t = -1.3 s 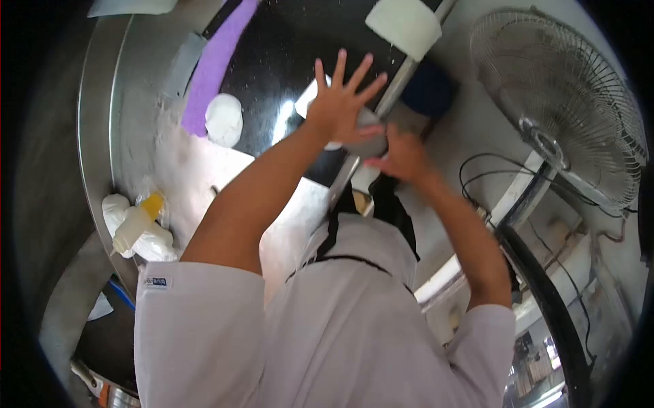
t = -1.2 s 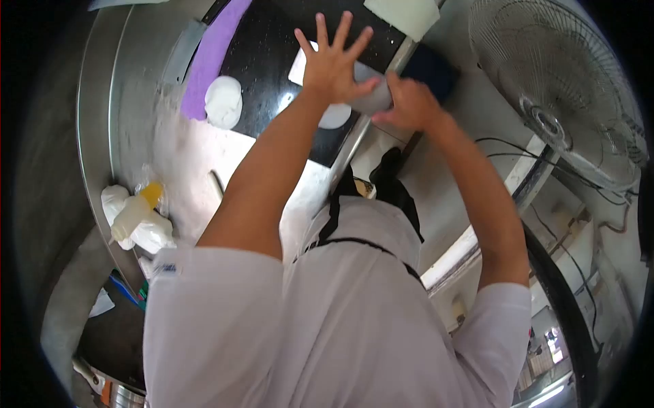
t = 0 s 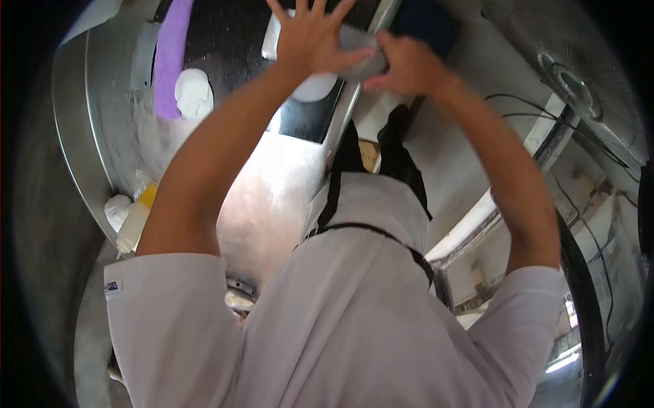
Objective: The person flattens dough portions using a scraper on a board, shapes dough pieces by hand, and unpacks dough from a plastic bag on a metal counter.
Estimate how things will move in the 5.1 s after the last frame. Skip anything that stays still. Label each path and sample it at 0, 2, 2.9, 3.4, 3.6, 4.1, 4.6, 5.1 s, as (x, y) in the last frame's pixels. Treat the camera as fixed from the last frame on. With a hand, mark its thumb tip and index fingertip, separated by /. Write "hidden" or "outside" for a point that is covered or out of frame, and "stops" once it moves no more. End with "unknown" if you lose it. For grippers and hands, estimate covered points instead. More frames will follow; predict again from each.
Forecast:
green-handled cleaver: (341, 47) hidden (359, 125) (336, 84) (305, 113) (223, 196) (225, 201) (242, 181)
round dough wrapper: (312, 84) (312, 84) (190, 80) hidden hidden hidden hidden hidden
left hand: (364, 50)/outside outside (200, 65)/(194, 64) (175, 135)/(167, 138) (203, 201)/(193, 198) (223, 207)/(214, 204) (221, 204)/(217, 205) (219, 208)/(217, 210)
right hand: (365, 81)/(377, 40) (369, 13)/outside (377, 160)/(381, 135) (374, 106)/(364, 78) (353, 120)/(333, 96) (247, 191)/(237, 185) (245, 204)/(237, 197) (272, 198)/(263, 182)

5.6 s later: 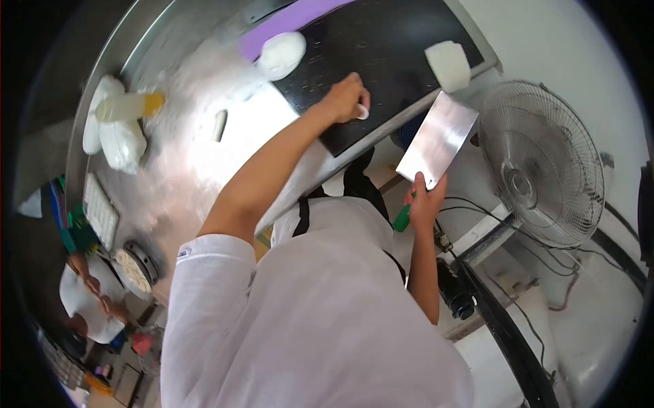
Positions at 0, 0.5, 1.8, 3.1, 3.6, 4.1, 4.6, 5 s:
green-handled cleaver: (433, 149) (482, 123) (417, 170) (375, 98) (383, 97) (388, 97) (390, 101) (392, 105)
left hand: (366, 112)/(371, 97) (395, 109)/(385, 83) (389, 73)/(373, 43) (393, 104)/(412, 66) (401, 109)/(427, 76) (401, 107)/(431, 76) (409, 109)/(431, 74) (410, 114)/(430, 77)
right hand: (419, 171)/(426, 168) (475, 147)/(469, 143) (411, 187)/(409, 198) (373, 128)/(393, 113) (373, 130)/(396, 117) (372, 129)/(398, 116) (386, 129)/(409, 115) (387, 138)/(410, 118)

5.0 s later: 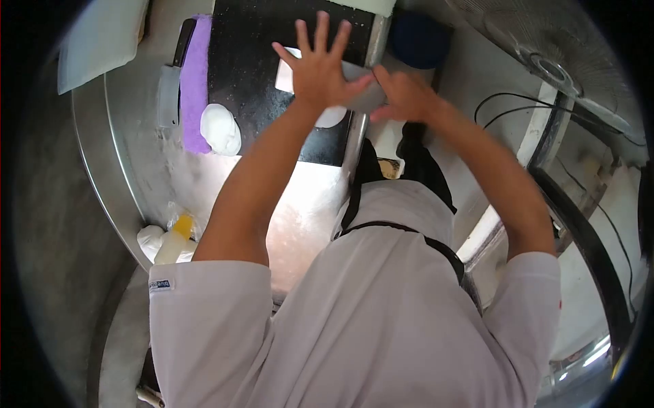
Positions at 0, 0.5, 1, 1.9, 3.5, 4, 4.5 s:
green-handled cleaver: (345, 84) (346, 70) (344, 65) (343, 63) (353, 79) (359, 74) hidden
left hand: (370, 76)/(350, 23) (360, 56)/(311, 10) (362, 52)/outside (358, 54)/outside (360, 77)/(360, 22) (354, 69)/(345, 14) unknown
right hand: (370, 117)/(376, 76) (374, 92)/(371, 51) (374, 94)/(369, 52) (364, 95)/(371, 52) (369, 107)/(373, 67) (366, 103)/(373, 57) unknown

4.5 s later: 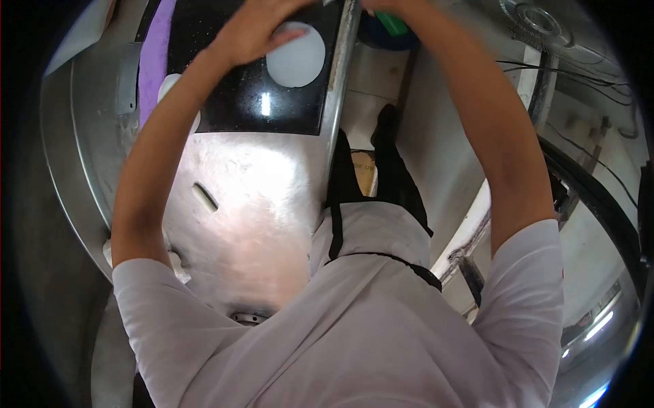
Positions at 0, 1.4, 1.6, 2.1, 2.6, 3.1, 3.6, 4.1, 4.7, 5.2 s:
green-handled cleaver: hidden (323, 98) (316, 69) (301, 44) (270, 97) (254, 167) (236, 167) (198, 226) (207, 239) (209, 214)
stack of dough wrappers: (172, 94) (172, 94) (172, 94) (166, 116) (167, 264) hidden hidden hidden hidden hidden
dough roll: (205, 197) (205, 197) (205, 197) (205, 197) (205, 197) (205, 197) (204, 200) (202, 210) (197, 205) (195, 204)
white dough portion: (295, 55) (180, 99) (181, 102) hidden hidden hidden hidden hidden hidden hidden

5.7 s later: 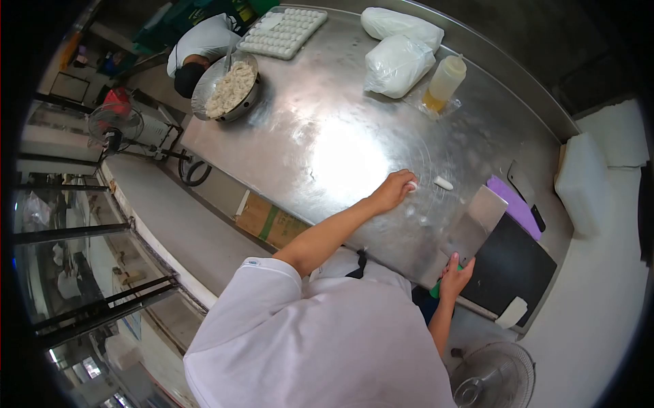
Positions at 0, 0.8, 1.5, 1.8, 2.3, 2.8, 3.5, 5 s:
green-handled cleaver: (472, 231) (486, 273) (498, 280) (510, 271) (515, 257) stops
small dough piece: (412, 186) (406, 166) (464, 249) (485, 266) (481, 262) stops
left hand: (413, 186)/(414, 184) (413, 167)/(415, 165) (467, 253)/(467, 247) (485, 265)/(488, 258) (476, 257)/(483, 248) (292, 131)/(299, 124) (266, 87)/(284, 81) (355, 105)/(366, 92)
right hand: (456, 253)/(464, 250) (467, 286)/(469, 289) (489, 289)/(487, 290) (503, 281)/(500, 282) (502, 271)/(512, 274) (471, 223)/(488, 224) (442, 211)/(456, 207) (399, 130)/(399, 121)

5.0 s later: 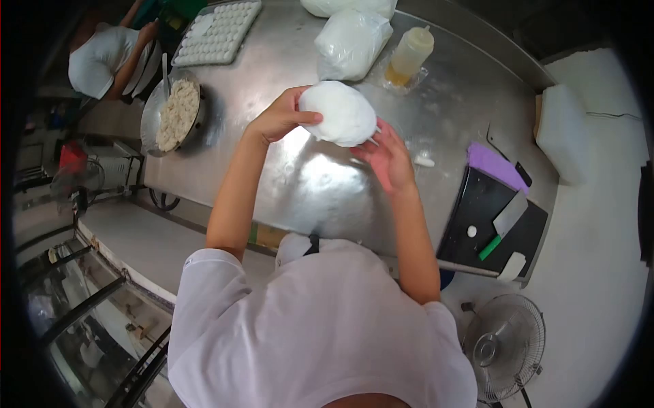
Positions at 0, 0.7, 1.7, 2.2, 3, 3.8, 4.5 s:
stack of dough wrappers: (337, 113) (392, 177) (400, 189) (395, 193) (394, 195) (409, 209) (421, 208)
thin dough wrapper: hidden hidden hidden hidden hidden (392, 195) (364, 151)
left hand: (322, 117)/(330, 94) (385, 181)/(380, 177) (387, 191)/(389, 185) (385, 192)/(381, 188) (384, 188)/(382, 186) (392, 180)/(390, 185) (375, 154)/(366, 137)
right hand: (377, 135)/(373, 119) (392, 181)/(398, 171) (397, 195)/(403, 185) (390, 197)/(399, 188) (394, 193)/(400, 182) (415, 212)/(418, 201) (429, 215)/(433, 201)

